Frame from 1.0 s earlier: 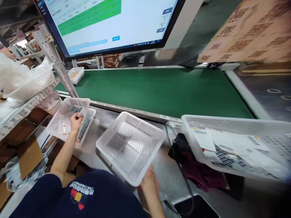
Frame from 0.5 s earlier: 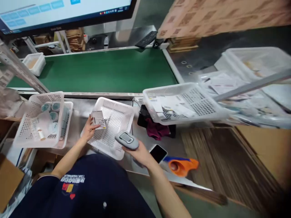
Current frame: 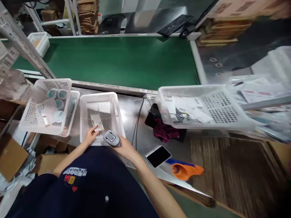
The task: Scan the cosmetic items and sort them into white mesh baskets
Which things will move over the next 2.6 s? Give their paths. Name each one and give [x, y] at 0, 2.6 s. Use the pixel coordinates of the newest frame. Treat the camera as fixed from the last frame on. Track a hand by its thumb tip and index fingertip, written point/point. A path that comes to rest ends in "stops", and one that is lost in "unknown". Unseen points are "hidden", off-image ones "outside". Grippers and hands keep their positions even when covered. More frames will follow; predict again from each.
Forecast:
gray barcode scanner: [111, 139] [138, 135]
left hand: [98, 131]/[98, 126] [103, 114]/[98, 113]
right hand: [111, 145]/[109, 138] [135, 140]/[137, 135]

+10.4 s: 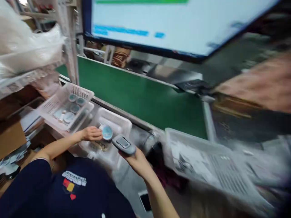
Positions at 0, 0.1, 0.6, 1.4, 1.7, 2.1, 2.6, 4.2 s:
gray barcode scanner: [124, 145] [123, 149] [120, 145] [114, 140] [118, 141] [115, 142] hidden [104, 148]
round teal jar: [68, 118] [68, 118] [68, 118] [106, 116] [115, 123] [125, 127] stops
round teal jar: [75, 108] [75, 108] [75, 108] [75, 108] [75, 108] [78, 107] [102, 117] [109, 125]
left hand: [102, 140]/[102, 145] [101, 140]/[102, 144] [97, 128]/[101, 124] [98, 108]/[105, 114] [109, 117]/[110, 117] [83, 107]/[79, 102] [101, 120]/[103, 106] unknown

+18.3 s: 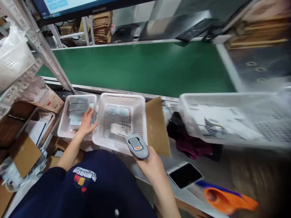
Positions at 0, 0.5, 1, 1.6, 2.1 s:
gray barcode scanner: [137, 146] [116, 147] [135, 159] [111, 147] [137, 163]
light blue carton: [76, 120] [85, 113] [118, 109] [122, 108] [122, 108]
light blue carton: [77, 112] [77, 112] [77, 112] [90, 115] [130, 140]
left hand: [98, 124]/[94, 111] [82, 120]/[79, 108] [103, 110]/[104, 96] [86, 117]/[83, 105] [98, 110]/[97, 99]
right hand: [133, 150]/[134, 147] [123, 155]/[119, 138] [138, 165]/[138, 149] [119, 154]/[114, 137] [138, 169]/[138, 156]

